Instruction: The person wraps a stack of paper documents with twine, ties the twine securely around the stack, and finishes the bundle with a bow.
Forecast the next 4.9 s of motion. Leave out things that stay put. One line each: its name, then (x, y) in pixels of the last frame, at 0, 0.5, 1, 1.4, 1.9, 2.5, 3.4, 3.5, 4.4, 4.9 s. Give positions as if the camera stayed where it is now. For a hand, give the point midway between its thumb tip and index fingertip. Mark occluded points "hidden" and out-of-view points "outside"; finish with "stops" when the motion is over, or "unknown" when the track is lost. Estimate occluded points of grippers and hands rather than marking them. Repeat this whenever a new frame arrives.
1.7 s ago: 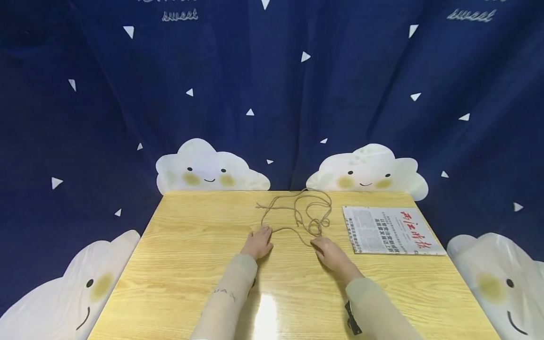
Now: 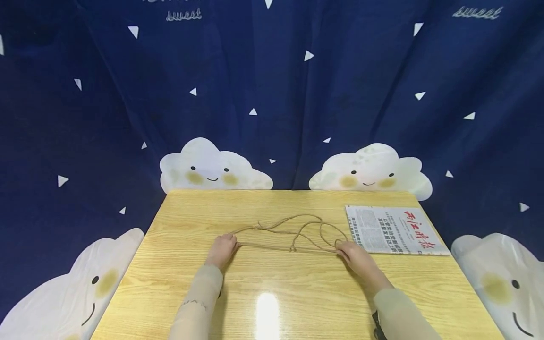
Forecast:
brown twine: (292, 245) (288, 247) (288, 248) (287, 249) (287, 252) (288, 251) (284, 256) (283, 256) (280, 257) (277, 260)
left hand: (240, 246) (224, 245) (214, 237) (210, 242) (268, 233) (288, 246) (222, 218) (215, 219) (279, 233) (299, 258)
right hand: (339, 251) (344, 254) (345, 256) (345, 258) (340, 259) (340, 264) (346, 264) (347, 263) (342, 261) (340, 261)

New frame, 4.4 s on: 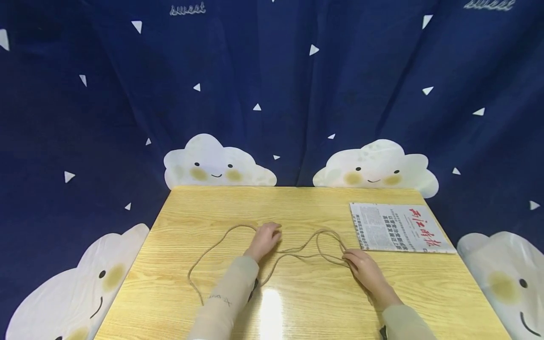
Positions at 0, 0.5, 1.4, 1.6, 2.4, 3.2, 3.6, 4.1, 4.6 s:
brown twine: (283, 254) (280, 257) (280, 269) (282, 269) (282, 267) (285, 260) (276, 248) (274, 249) (272, 245)
left hand: (282, 230) (302, 255) (209, 217) (199, 227) (264, 288) (282, 261) (262, 253) (263, 251) (249, 235)
right hand: (346, 259) (344, 259) (354, 248) (352, 249) (321, 265) (358, 243) (363, 240) (327, 248) (331, 251)

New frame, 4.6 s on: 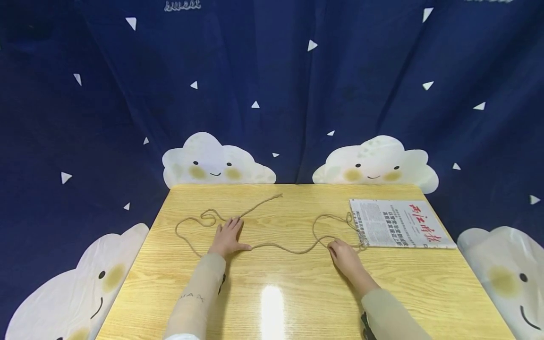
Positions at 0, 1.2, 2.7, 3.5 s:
left hand: (249, 233) (258, 241) (228, 236) (240, 231)
right hand: (331, 248) (314, 232) (337, 242) (347, 240)

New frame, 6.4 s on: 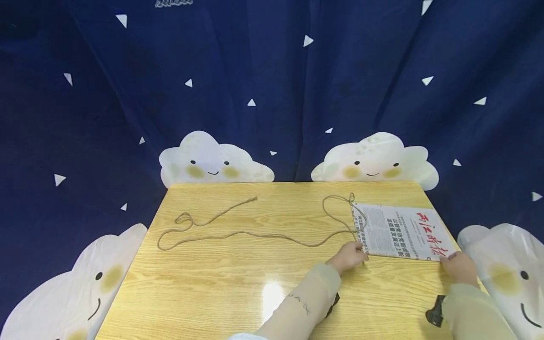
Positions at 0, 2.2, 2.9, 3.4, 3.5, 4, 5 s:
folded newspaper stack: (403, 232) (366, 240) (345, 225) (325, 239) (318, 240) (288, 236) (281, 236)
left hand: (368, 253) (325, 228) (309, 234) (298, 231) (293, 232) (266, 235) (258, 238)
right hand: (449, 259) (413, 240) (362, 240) (351, 243) (344, 243) (314, 235) (308, 235)

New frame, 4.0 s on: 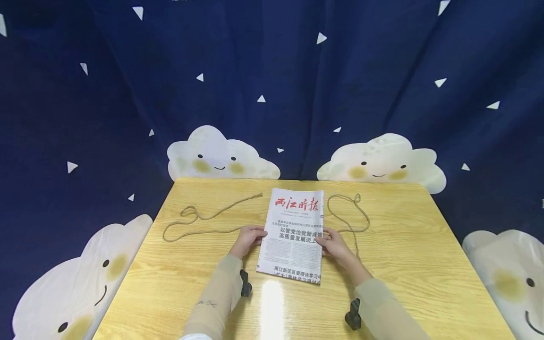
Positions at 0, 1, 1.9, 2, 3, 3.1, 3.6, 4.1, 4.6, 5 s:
folded newspaper stack: (292, 233) (285, 234) (285, 235) (285, 235) (281, 236) (283, 236) (296, 236) stops
left hand: (270, 231) (262, 234) (261, 235) (260, 235) (256, 232) (258, 232) (269, 233) (274, 231) stops
right hand: (319, 233) (312, 234) (311, 236) (311, 236) (306, 235) (308, 235) (320, 235) stops

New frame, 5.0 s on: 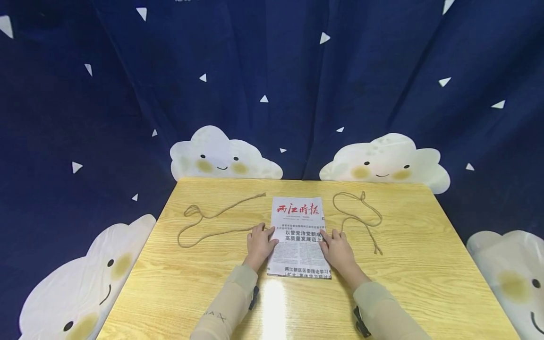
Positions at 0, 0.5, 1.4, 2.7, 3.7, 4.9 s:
brown twine: (242, 230) (242, 230) (245, 231) (247, 218) (292, 228) (275, 220)
left hand: (278, 233) (277, 232) (253, 233) (257, 218) (305, 236) (279, 234)

